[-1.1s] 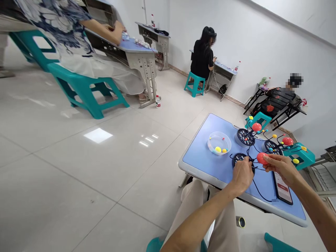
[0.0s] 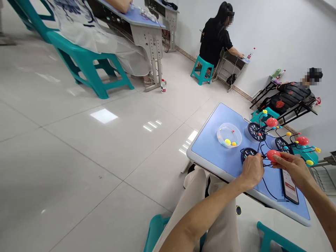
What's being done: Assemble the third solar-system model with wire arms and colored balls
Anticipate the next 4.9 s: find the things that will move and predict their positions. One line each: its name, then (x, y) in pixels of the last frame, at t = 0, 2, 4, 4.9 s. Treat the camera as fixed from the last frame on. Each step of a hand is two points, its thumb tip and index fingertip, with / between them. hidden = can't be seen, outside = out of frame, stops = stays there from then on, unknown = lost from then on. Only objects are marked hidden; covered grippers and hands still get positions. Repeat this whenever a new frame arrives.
yellow ringed planet: (227, 141) (227, 141) (303, 148) (270, 141)
left hand: (261, 158)/(263, 160) (263, 156)/(266, 159) (264, 149)/(258, 146) (259, 145)/(261, 145)
right hand: (272, 155)/(270, 155) (275, 164)/(267, 146) (315, 148)/(303, 144) (274, 143)/(267, 143)

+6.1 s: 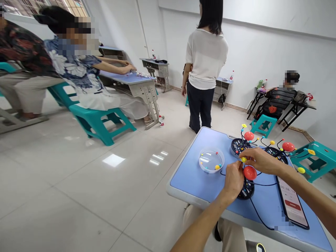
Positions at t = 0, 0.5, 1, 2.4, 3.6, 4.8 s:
left hand: (241, 164)/(247, 171) (241, 166)/(245, 173) (240, 166)/(245, 173) (241, 164)/(248, 172) (244, 167)/(248, 172) (218, 194)/(223, 182)
right hand: (247, 161)/(239, 162) (247, 162)/(242, 166) (247, 162)/(244, 168) (244, 162)/(241, 161) (250, 164)/(243, 165) (225, 160)/(224, 162)

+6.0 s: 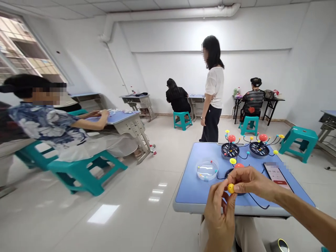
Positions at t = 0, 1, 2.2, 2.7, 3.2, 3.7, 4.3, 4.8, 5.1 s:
orange-yellow planet ball: (231, 188) (251, 160) (249, 159) (249, 159) (249, 160) (249, 161) stops
left hand: (231, 194)/(229, 181) (256, 185)/(257, 175) (252, 169)/(247, 162) (249, 166)/(250, 161) (248, 167)/(253, 165) (250, 166)/(254, 167) (250, 169)/(254, 168) unknown
right hand: (232, 190)/(230, 188) (253, 161)/(251, 161) (251, 161)/(247, 159) (250, 161)/(246, 159) (251, 162)/(246, 159) (252, 159)/(250, 167) (251, 162)/(253, 167) (254, 165)/(245, 160) (255, 159)/(248, 155)

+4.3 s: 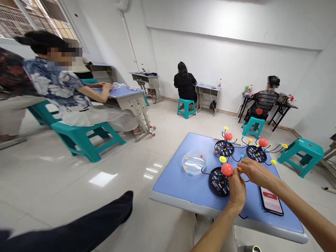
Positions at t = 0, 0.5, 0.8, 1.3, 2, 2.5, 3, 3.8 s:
small blue planet ball: hidden hidden hidden hidden hidden (225, 185) (271, 203) (259, 176)
right hand: (243, 168)/(243, 175) (245, 173)/(236, 165) (248, 166)/(242, 160) (198, 165)/(198, 168) (189, 165)/(187, 167) (229, 189)/(222, 182) (274, 206)/(268, 200) (260, 176)/(256, 174)

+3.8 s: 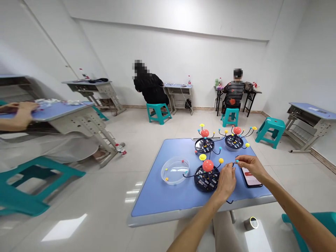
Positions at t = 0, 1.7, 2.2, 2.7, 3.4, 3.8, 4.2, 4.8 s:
teal-blue planet piece: (187, 173) (187, 173) (187, 173) (187, 173) (193, 177) (199, 180) (239, 193) (236, 199)
left hand: (233, 168)/(237, 167) (232, 167)/(237, 173) (226, 177)/(232, 169) (174, 220)/(186, 214) (160, 231)/(174, 223) (182, 225)/(190, 214) (222, 216)/(222, 200) (231, 206)/(236, 201)
right hand: (237, 162)/(235, 160) (234, 163)/(235, 168) (235, 162)/(231, 158) (180, 170)/(180, 172) (177, 174)/(176, 172) (196, 186)/(193, 180) (239, 196)/(238, 190) (237, 202)/(234, 196)

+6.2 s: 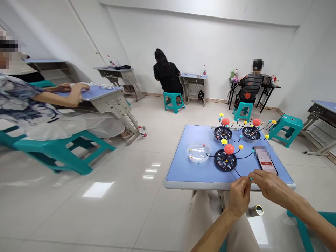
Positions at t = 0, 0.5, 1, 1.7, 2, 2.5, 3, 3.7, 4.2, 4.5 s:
tiny orange planet ball: (191, 157) (191, 157) (194, 154) (200, 147) (204, 144) (215, 145) (207, 150) stops
left hand: (249, 180)/(254, 184) (247, 182)/(251, 177) (204, 188)/(208, 182) (195, 184)/(199, 180) (200, 170)/(203, 166) (208, 161)/(209, 157) (206, 154)/(207, 151) (205, 155)/(210, 154) stops
right hand: (261, 179)/(252, 183) (257, 178)/(248, 168) (199, 154)/(196, 157) (192, 150)/(191, 151) (202, 145)/(203, 142) (214, 147)/(214, 146) (209, 149)/(206, 152) (207, 151)/(205, 155) (207, 151)/(209, 155) (208, 151)/(211, 156)

